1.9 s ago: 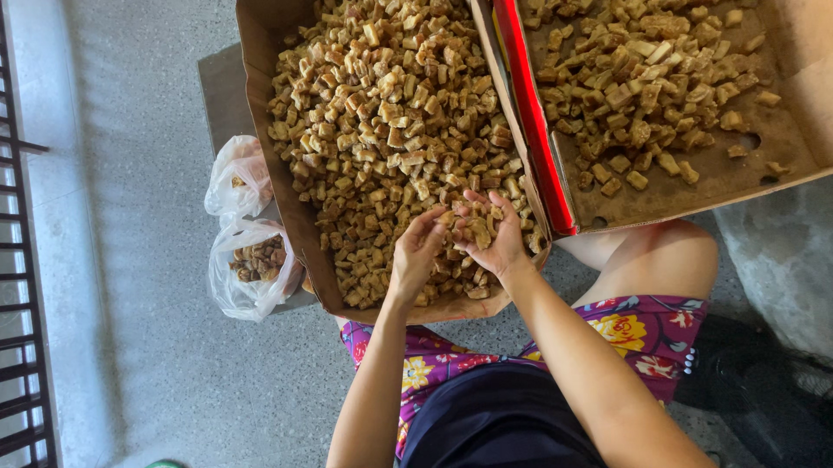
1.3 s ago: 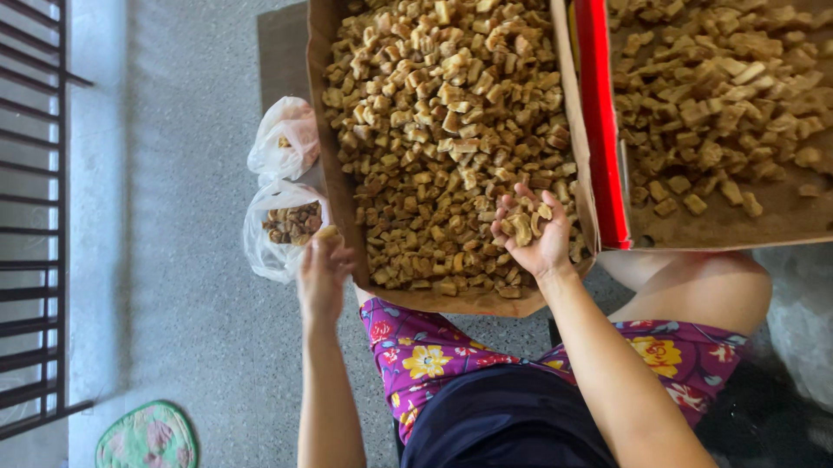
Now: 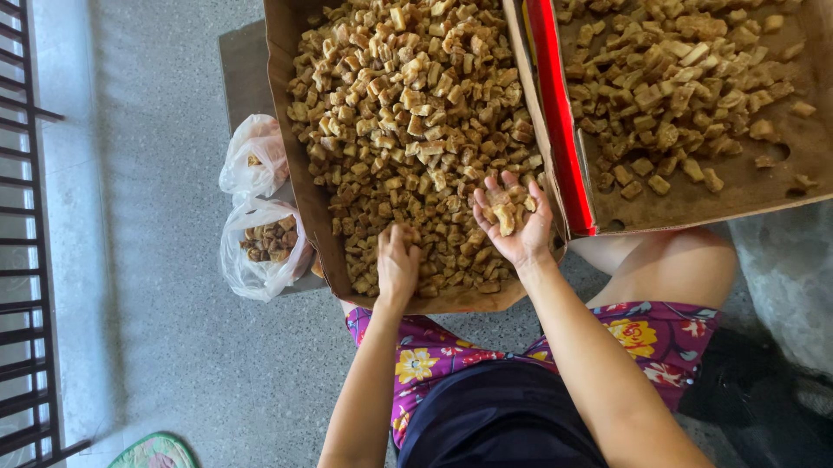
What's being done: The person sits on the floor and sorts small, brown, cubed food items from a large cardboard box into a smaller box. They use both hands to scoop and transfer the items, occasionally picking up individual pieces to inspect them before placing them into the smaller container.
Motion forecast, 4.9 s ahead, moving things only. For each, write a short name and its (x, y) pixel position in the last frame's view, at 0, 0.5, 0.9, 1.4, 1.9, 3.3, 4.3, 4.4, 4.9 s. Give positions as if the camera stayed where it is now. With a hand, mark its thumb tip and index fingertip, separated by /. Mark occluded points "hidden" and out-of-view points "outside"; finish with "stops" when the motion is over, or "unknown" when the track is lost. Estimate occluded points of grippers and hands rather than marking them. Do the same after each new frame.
handful of brown food cubes: (510, 209) (497, 214) (496, 214) (497, 214) (674, 111) hidden hidden hidden hidden
left hand: (412, 243)/(407, 228) (495, 192)/(489, 180) (456, 190)/(464, 179) (434, 212)/(436, 200) (429, 246)/(431, 225) (276, 249)/(267, 242) (438, 260)/(394, 232) (436, 244)/(405, 223) (392, 238)/(373, 196)
right hand: (532, 182)/(507, 177) (526, 184)/(489, 177) (525, 183)/(499, 177) (530, 181)/(496, 180) (754, 77)/(688, 80) (467, 229)/(469, 222) (449, 261)/(456, 214) (451, 250)/(460, 206) (540, 238)/(505, 188)

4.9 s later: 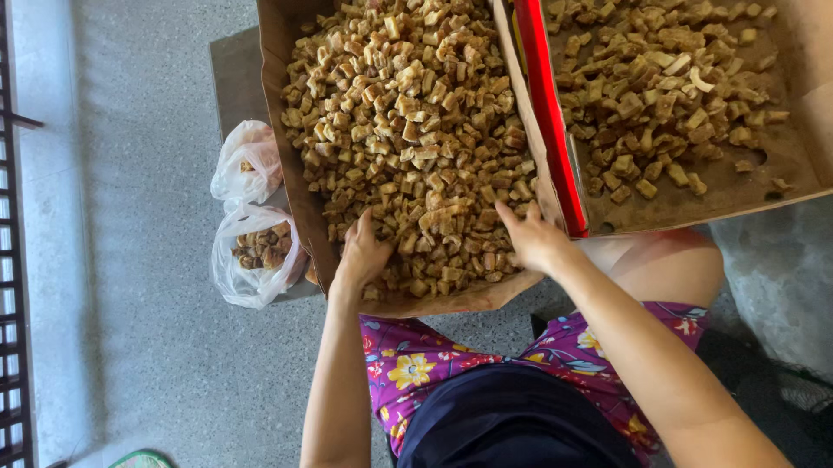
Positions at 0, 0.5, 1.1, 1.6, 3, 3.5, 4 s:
handful of brown food cubes: hidden hidden (494, 186) (491, 197) (491, 221) (502, 213) (686, 66)
left hand: (385, 244)/(366, 202) (423, 257)/(384, 221) (384, 230)/(383, 190) (455, 248)/(437, 206) (449, 235)/(440, 212) (453, 257)/(427, 225) (423, 244)/(412, 224)
right hand: (531, 242)/(496, 194) (479, 258)/(469, 202) (499, 178)/(489, 170) (508, 190)/(495, 178) (514, 187)/(487, 191) (505, 188)/(496, 182) (659, 67)/(701, 31)

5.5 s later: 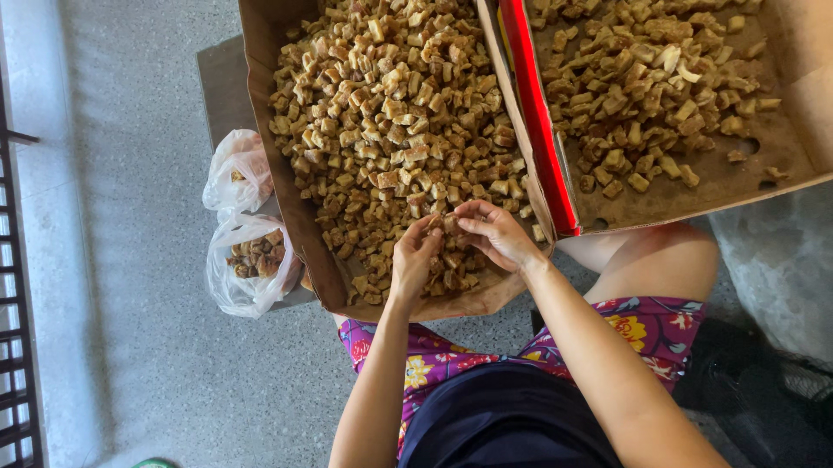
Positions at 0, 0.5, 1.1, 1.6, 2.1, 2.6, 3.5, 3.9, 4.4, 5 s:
single brown food cube: (439, 222) (442, 228) (447, 234) (235, 281) hidden hidden hidden hidden hidden hidden
handful of brown food cubes: hidden (469, 215) (477, 225) (484, 232) (496, 229) (502, 227) (500, 226) (499, 227) (499, 227) (481, 230)
left hand: (438, 229)/(436, 216) (446, 236)/(445, 223) (454, 236)/(448, 221) (244, 270)/(232, 276) (359, 246)/(357, 232) (451, 294)/(449, 267) (392, 265)/(400, 260) (223, 279)/(215, 277) (451, 279)/(412, 240) (446, 283)/(433, 244)
right hand: (466, 219)/(458, 212) (478, 209)/(464, 201) (469, 218)/(456, 211) (480, 206)/(473, 204) (492, 196)/(484, 197) (496, 195)/(493, 196) (497, 194)/(495, 195) (497, 197)/(495, 196) (497, 197)/(494, 195) (499, 191)/(484, 190)

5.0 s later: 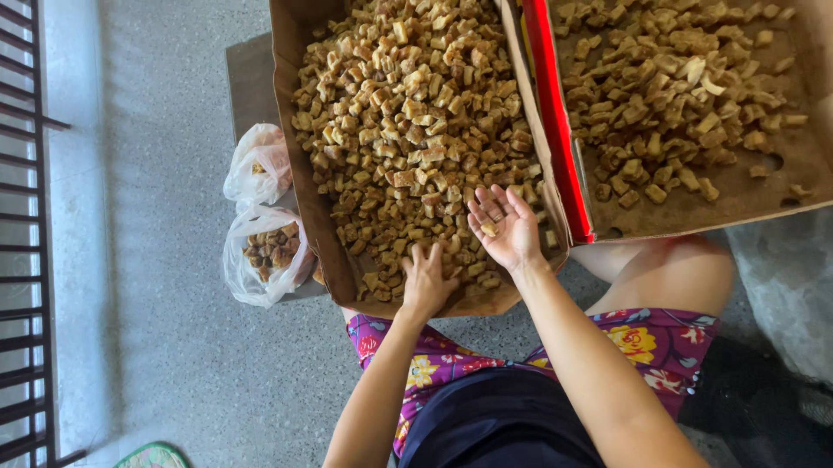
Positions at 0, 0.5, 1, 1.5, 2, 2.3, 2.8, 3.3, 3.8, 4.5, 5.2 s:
handful of brown food cubes: (489, 229) (494, 212) (517, 207) (522, 208) (521, 210) (518, 211) (517, 211) (505, 213) (497, 219) (503, 218) (496, 213)
single brown food cube: hidden hidden hidden hidden (456, 208) (449, 217) (373, 233) hidden hidden hidden hidden
left hand: (453, 280)/(441, 241) (499, 211)/(481, 184) (471, 212)/(480, 197) (471, 204)/(474, 190) (455, 216)/(455, 208) (443, 224)/(447, 219) (367, 244)/(373, 233) (253, 271)/(244, 268) (403, 218)/(388, 192) (474, 252)/(451, 210) (461, 266)/(454, 239)
right hand: (508, 191)/(494, 189) (528, 186)/(504, 190) (539, 183)/(517, 175) (547, 181)/(526, 177) (545, 182)/(525, 183) (541, 182)/(522, 187) (538, 183)/(519, 185) (530, 185)/(506, 185) (513, 190)/(491, 187) (522, 187)/(499, 185) (524, 186)/(498, 181)

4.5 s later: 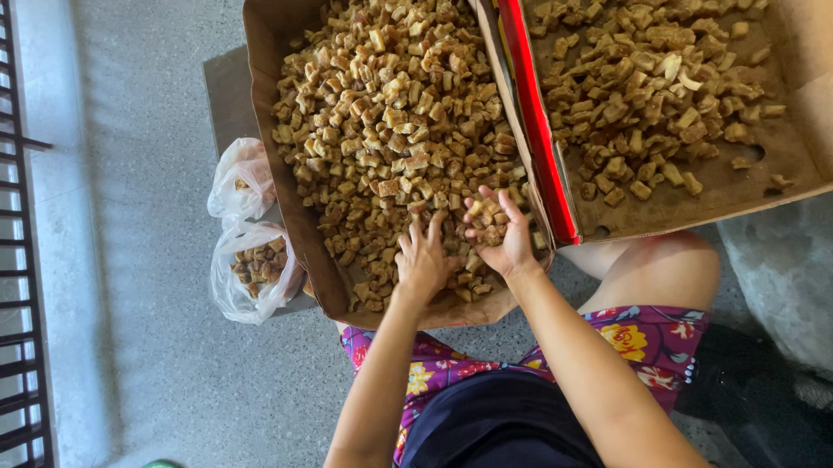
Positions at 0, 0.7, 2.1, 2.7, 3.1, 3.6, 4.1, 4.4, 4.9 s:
handful of brown food cubes: (488, 222) (481, 217) (487, 218) (481, 219) (478, 223) (476, 222) (476, 225) (473, 224) (555, 151)
left hand: (461, 257)/(436, 216) (449, 271)/(441, 244) (441, 237)/(429, 202) (415, 229)/(417, 217) (446, 225)/(461, 233) (443, 236)/(432, 231) (462, 228)/(464, 213) (425, 231)/(415, 204) (443, 265)/(417, 230)
right hand: (505, 190)/(483, 190) (507, 190)/(481, 186) (508, 187)/(486, 193) (505, 190)/(476, 181) (500, 193)/(468, 187) (504, 193)/(470, 185) (495, 195)/(465, 190) (504, 192)/(468, 191) (598, 104)/(562, 118)

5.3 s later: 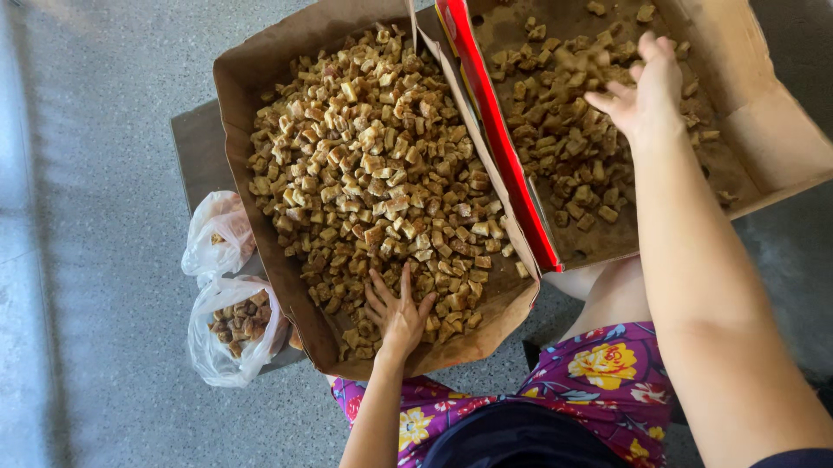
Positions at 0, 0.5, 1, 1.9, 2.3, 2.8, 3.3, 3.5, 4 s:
left hand: (433, 296)/(407, 265) (436, 299)/(408, 267) (437, 296)/(410, 265) (446, 230)/(411, 189) (415, 269)/(394, 242) (451, 245)/(450, 244) (442, 258)/(442, 221) (445, 258)/(446, 227) (445, 259)/(431, 212)
right hand: (648, 36)/(661, 46) (577, 135)/(626, 71) (553, 98)/(565, 63) (470, 252)/(471, 241) (471, 243)/(469, 235) (474, 228)/(441, 229) (478, 231)/(443, 232) (484, 227)/(441, 231) (490, 231)/(440, 237)

